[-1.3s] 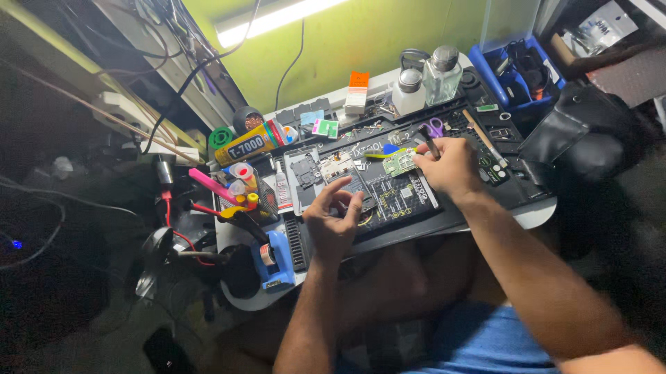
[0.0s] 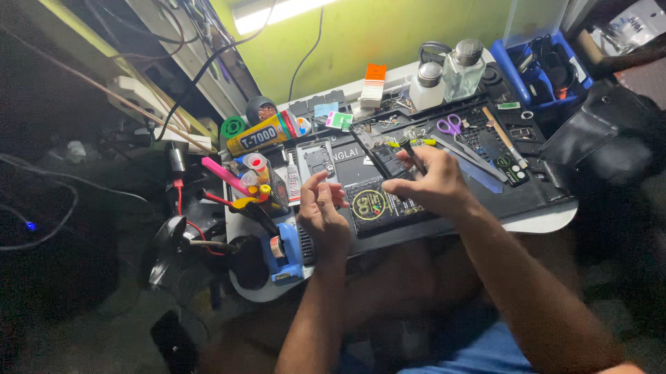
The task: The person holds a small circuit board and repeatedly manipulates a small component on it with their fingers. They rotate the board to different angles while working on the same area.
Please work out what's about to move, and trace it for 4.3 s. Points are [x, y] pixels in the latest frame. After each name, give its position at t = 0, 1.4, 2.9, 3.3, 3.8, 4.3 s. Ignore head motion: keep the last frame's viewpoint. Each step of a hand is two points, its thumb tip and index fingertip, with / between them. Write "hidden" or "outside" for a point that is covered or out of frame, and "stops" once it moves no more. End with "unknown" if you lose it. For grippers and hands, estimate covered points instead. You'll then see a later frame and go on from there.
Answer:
green circuit board: hidden [414, 154] [414, 154] [411, 155] [414, 149] [382, 156]
opened phone chassis with battery: [378, 163] [379, 195] [376, 198] [379, 201] stops
left hand: [323, 185]/[328, 173] [384, 189]/[373, 179] [385, 195]/[372, 174] [384, 197]/[374, 178] [388, 198]/[376, 178] [384, 197]/[368, 165]
right hand: [387, 189]/[403, 163] [448, 168]/[461, 153] [433, 134]/[430, 129] [419, 160]/[417, 136] [427, 154]/[422, 143] [394, 158]/[391, 143]

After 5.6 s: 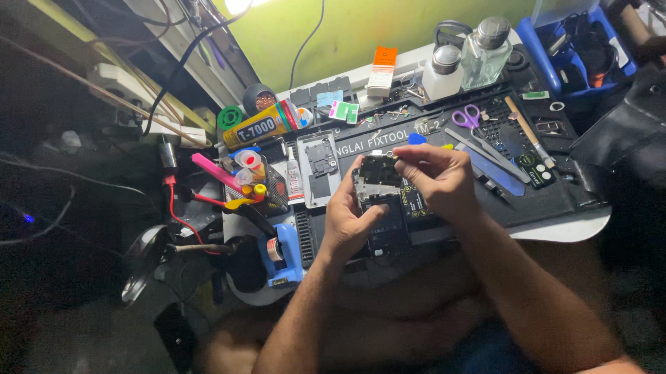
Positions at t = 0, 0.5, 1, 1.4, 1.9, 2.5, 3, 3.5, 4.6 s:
green circuit board: [381, 170] [385, 173] [397, 166] [391, 171] [387, 196] [387, 189] [386, 185] stops
left hand: [387, 208]/[361, 159] [389, 207]/[361, 158] [370, 195]/[362, 156] [369, 191]/[373, 164] [365, 183]/[375, 162] [361, 182]/[377, 159] [363, 184]/[380, 161] [359, 181]/[378, 158] [358, 183]/[373, 158]
right hand: [392, 161]/[394, 150] [396, 161]/[396, 152] [409, 153]/[406, 148] [405, 157]/[402, 151] [396, 179]/[394, 171] [398, 172]/[395, 166] [398, 165]/[395, 163] [394, 174]/[391, 161] [396, 177]/[393, 165]

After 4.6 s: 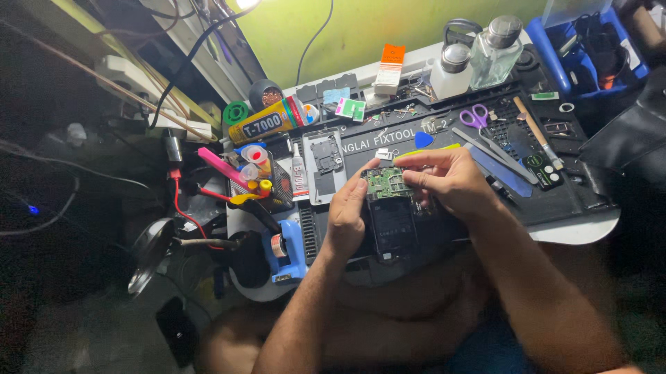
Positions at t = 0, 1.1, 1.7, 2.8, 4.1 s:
green circuit board: [387, 183] [395, 167] [393, 170] [387, 184] [387, 184]
right hand: [403, 176]/[400, 163] [413, 164]/[412, 155] [409, 165]/[410, 159] [405, 175]/[402, 166] [403, 172]/[401, 163]

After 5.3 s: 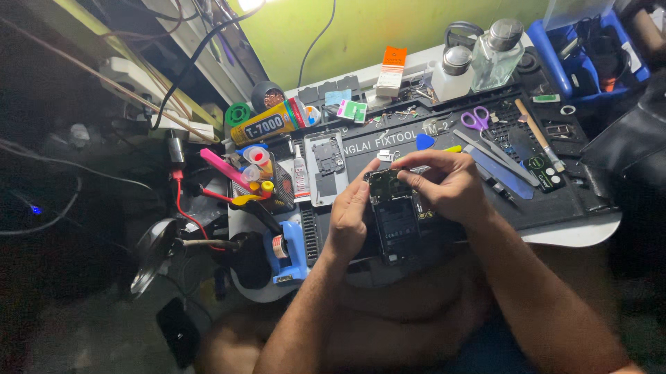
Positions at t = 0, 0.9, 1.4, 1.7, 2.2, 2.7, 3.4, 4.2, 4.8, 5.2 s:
left hand: [363, 184]/[378, 158] [363, 183]/[378, 158] [363, 182]/[378, 157] [362, 182]/[377, 157] [364, 183]/[379, 156] [362, 181]/[379, 156] [375, 194]/[376, 162] [374, 189]/[380, 161] [377, 191]/[385, 165] [371, 182]/[385, 181]
right hand: [400, 174]/[398, 164] [402, 180]/[403, 165] [397, 180]/[398, 165] [398, 179]/[399, 163] [396, 179]/[395, 160] [395, 177]/[394, 155] [397, 180]/[397, 161] [406, 171]/[398, 163] [402, 180]/[398, 166] [402, 188]/[399, 162]

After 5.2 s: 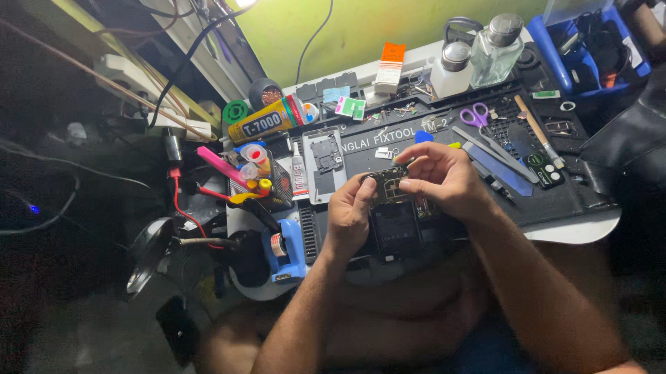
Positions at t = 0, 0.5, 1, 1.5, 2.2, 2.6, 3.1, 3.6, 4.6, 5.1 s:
left hand: [369, 179]/[384, 178] [374, 181]/[387, 179] [385, 188]/[385, 175] [376, 186]/[379, 172] [381, 198]/[380, 165] [384, 198]/[381, 164] [380, 195]/[379, 162] stops
right hand: [400, 185]/[398, 159] [402, 170]/[395, 174] [404, 178]/[394, 167] [402, 182]/[392, 168] [404, 179]/[394, 165] stops

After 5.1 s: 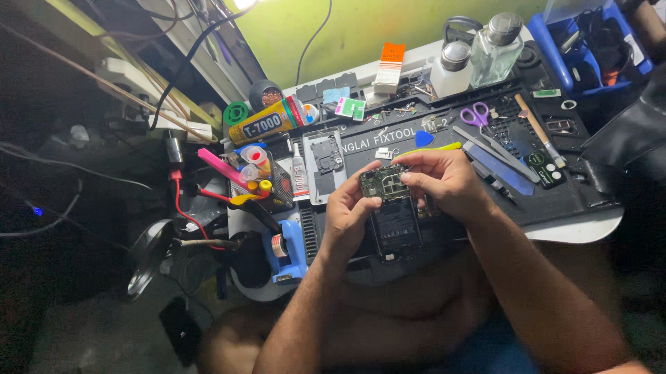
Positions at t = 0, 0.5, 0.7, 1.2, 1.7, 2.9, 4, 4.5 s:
left hand: [380, 200]/[376, 160] [380, 201]/[375, 162] [382, 201]/[375, 162] [384, 198]/[375, 161] [381, 197]/[375, 161] [382, 196]/[368, 157] [388, 203]/[375, 158] [395, 204]/[385, 163]
right hand: [403, 179]/[396, 163] [404, 181]/[396, 165] [403, 180]/[396, 164] [404, 180]/[396, 165] [404, 178]/[398, 164] [394, 190]/[391, 157] [391, 198]/[384, 162] [389, 201]/[383, 169]

